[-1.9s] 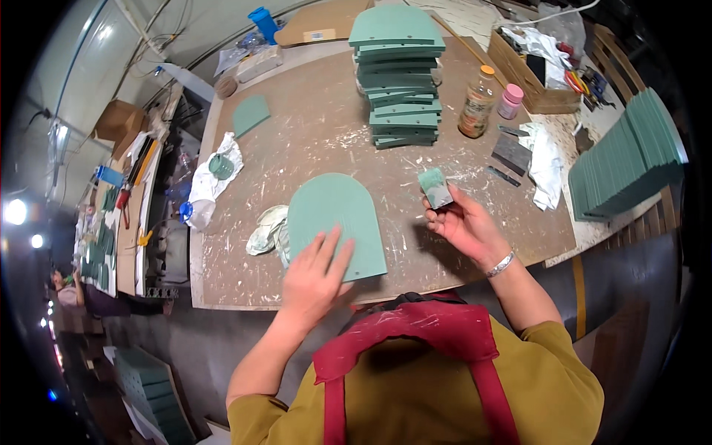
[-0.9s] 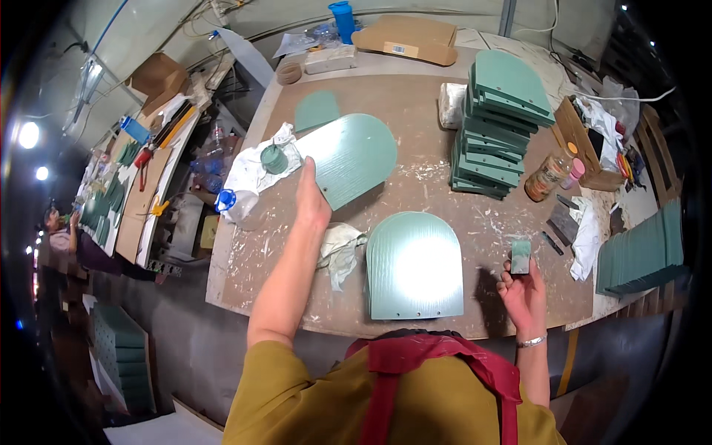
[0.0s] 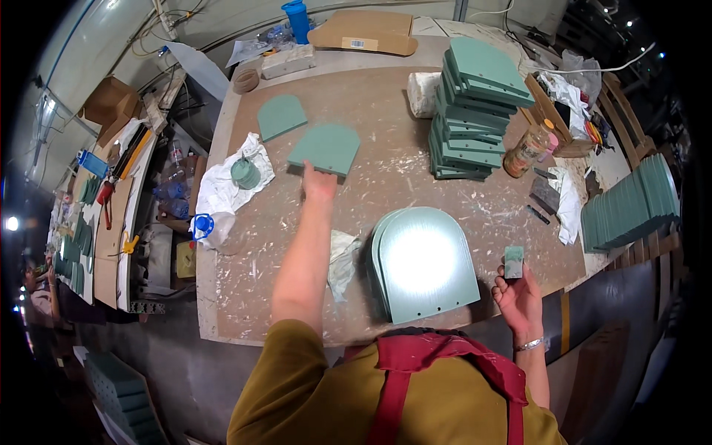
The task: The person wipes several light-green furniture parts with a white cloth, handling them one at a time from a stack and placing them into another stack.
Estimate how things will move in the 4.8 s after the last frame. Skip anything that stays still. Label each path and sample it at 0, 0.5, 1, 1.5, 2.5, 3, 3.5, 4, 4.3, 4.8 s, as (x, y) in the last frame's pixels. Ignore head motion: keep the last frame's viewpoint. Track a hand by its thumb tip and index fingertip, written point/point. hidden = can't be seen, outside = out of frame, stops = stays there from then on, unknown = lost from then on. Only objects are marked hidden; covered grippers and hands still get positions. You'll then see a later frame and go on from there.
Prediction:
small green-stained sponge pad: (513, 263) (505, 256) (538, 272) (522, 255) (510, 261) (502, 276) (501, 283) stops
thin dark metal blade: (537, 215) (537, 215) (537, 215) (528, 210) (533, 238) (529, 269) (518, 279) (518, 277) stops
left hand: (302, 157)/(319, 150) (292, 228)/(299, 205) (543, 284)/(535, 254) (521, 267)/(519, 246) (510, 262)/(503, 252) (499, 274)/(495, 272) (498, 278)/(493, 273) (504, 280)/(499, 276) stops
right hand: (526, 264)/(508, 260) (518, 259)/(497, 253) (547, 260)/(529, 267) (536, 219)/(536, 213) (536, 248)/(540, 248) (530, 280)/(533, 279) (518, 290)/(520, 284) (521, 291)/(520, 289) stops

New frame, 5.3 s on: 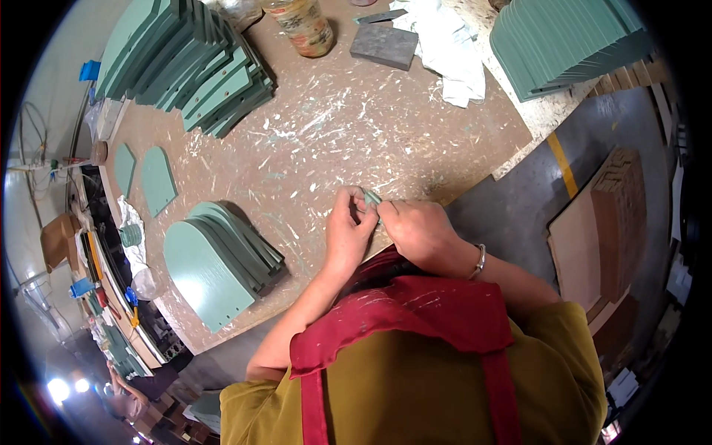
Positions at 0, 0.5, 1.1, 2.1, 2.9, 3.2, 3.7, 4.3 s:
right hand: (392, 222)/(390, 219) (385, 216)/(384, 211) (385, 210)/(386, 205) (396, 220)/(393, 210) (395, 229)/(393, 222) (396, 227)/(392, 218) (390, 220)/(388, 213) (391, 220)/(388, 213)

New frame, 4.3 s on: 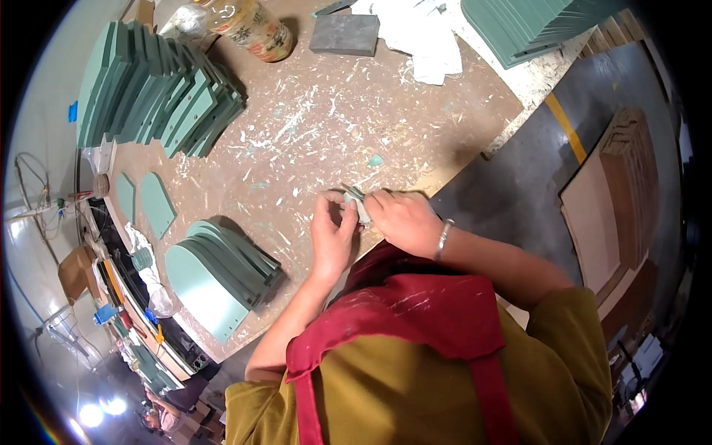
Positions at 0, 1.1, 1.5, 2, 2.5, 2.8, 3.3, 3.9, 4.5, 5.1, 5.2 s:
small green-stained sponge pad: (356, 206) (353, 209) (352, 208) (347, 213) (341, 219) (342, 217) (342, 218) (345, 217) (317, 201) stops
thin dark metal blade: (356, 192) (365, 201) (361, 198) (383, 191) (397, 91) (405, 95) stops
small green scrap: (375, 160) (375, 160) (375, 160) (375, 160) (375, 160) (375, 160) (375, 160) (375, 160) (375, 160) (400, 217) (405, 227)
small green scrap: hidden hidden hidden (362, 186) (362, 186) (362, 186) (368, 164) (375, 140) (375, 164) (396, 214) (409, 226)
left hand: (353, 203)/(346, 202) (341, 206)/(337, 204) (342, 205)/(339, 201) (333, 212)/(333, 206) (326, 218)/(326, 210) (328, 216)/(328, 209) (330, 216)/(330, 207) (336, 216)/(335, 208) (310, 209)/(293, 193) (393, 212)/(411, 196) (394, 217)/(408, 206)
right hand: (380, 215)/(376, 208) (382, 218)/(382, 211) (387, 222)/(383, 215) (397, 207)/(395, 198) (415, 101)/(425, 99) (382, 175)/(379, 173) (385, 168)/(388, 158) (379, 137)/(383, 133) (376, 157)/(382, 153) (396, 203)/(400, 203) (412, 229)/(412, 227)

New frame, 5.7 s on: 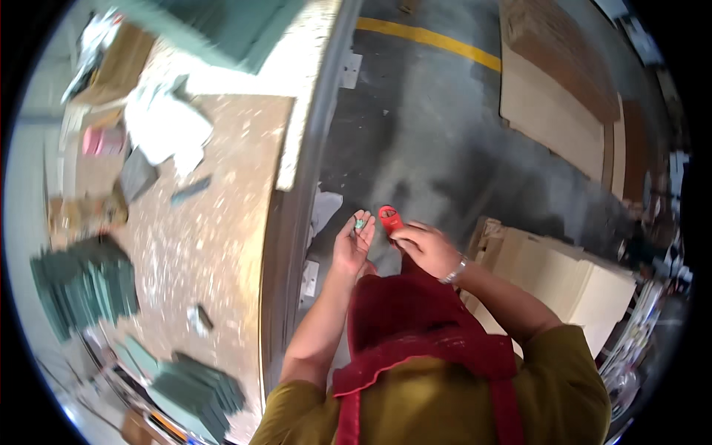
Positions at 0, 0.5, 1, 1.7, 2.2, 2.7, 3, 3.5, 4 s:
small green-stained sponge pad: (200, 319) (200, 319) (200, 319) (200, 319) (200, 319) (188, 324) (116, 336) (125, 381) (143, 417)
crumpled stained white rag: hidden hidden hidden (201, 420) (201, 420) (201, 420) (199, 416) (209, 395) (213, 410)
left hand: (352, 217)/(360, 212) (308, 135)/(315, 128) (390, 216)/(391, 217) (344, 307)/(348, 296) (279, 402)/(283, 398) (251, 443)/(248, 436) (212, 423)/(203, 420) (210, 389)/(197, 384) (185, 412)/(178, 409)
right hand: (402, 242)/(396, 237) (432, 279)/(430, 274) (422, 272)/(427, 272) (382, 243)/(389, 239) (224, 297)/(211, 291) (203, 305)/(179, 313) (112, 327)/(114, 318) (112, 367)/(128, 373) (142, 413)/(138, 403)

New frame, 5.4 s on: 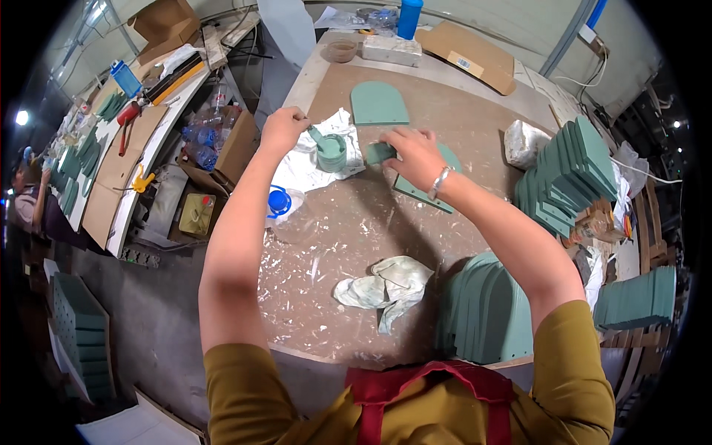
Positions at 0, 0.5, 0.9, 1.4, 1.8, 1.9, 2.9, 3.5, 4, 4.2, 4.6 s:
small green-stained sponge pad: (380, 152) (352, 168) (352, 186) (360, 210) (374, 195) (377, 179) (355, 164) (361, 160) (355, 164) (363, 158) (361, 161)
large white cloth: (315, 156) (315, 156) (306, 161) (306, 170) (315, 179) stops
small cup of green paint: (332, 154) (332, 154) (334, 153) (343, 174) (345, 182) stops
flat paint-covered stirring stick: (318, 137) (312, 136) (317, 138) (326, 155) (332, 166) (332, 166) (325, 161) (330, 152) (332, 151) (331, 153) (342, 155)
left hand: (308, 122)/(300, 123) (298, 141)/(294, 142) (281, 182)/(279, 174) (265, 187)/(265, 185) (330, 156)/(315, 161) (334, 158)/(317, 163) (317, 143)/(306, 157) (319, 135)/(313, 147) (322, 133)/(315, 146) (321, 134)/(312, 144) (338, 141)/(325, 143)
right hand: (389, 165)/(383, 143) (363, 176)/(364, 161) (355, 196)/(356, 182) (365, 220)/(367, 205) (381, 207)/(376, 189) (386, 191)/(382, 173) (368, 169)/(354, 155) (366, 162)/(361, 158) (372, 168)/(356, 159) (372, 161)/(367, 156) (362, 154)/(363, 165)

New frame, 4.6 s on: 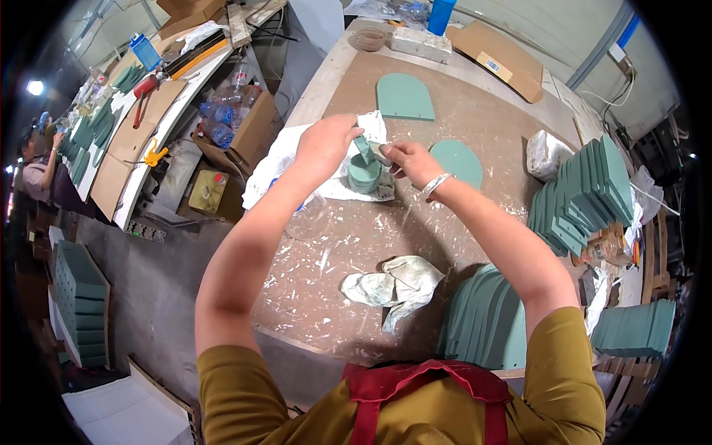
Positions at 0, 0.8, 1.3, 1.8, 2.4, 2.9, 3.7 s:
small green-stained sponge pad: (382, 155) (394, 165) (551, 215) (536, 290) (465, 335) (458, 334) (456, 334)
flat paint-covered stirring stick: (363, 147) (355, 150) (381, 170) (424, 204) stops
left hand: (360, 132)/(346, 133) (353, 139)/(343, 141) (417, 166)/(420, 154) (519, 358)/(535, 328) (510, 348)/(525, 323) stops
right hand: (383, 147)/(382, 158) (403, 155)/(390, 167) (568, 219)/(548, 215) (546, 300)/(533, 277) (475, 333)/(457, 328) (469, 333)/(451, 328) (468, 323)/(446, 328)

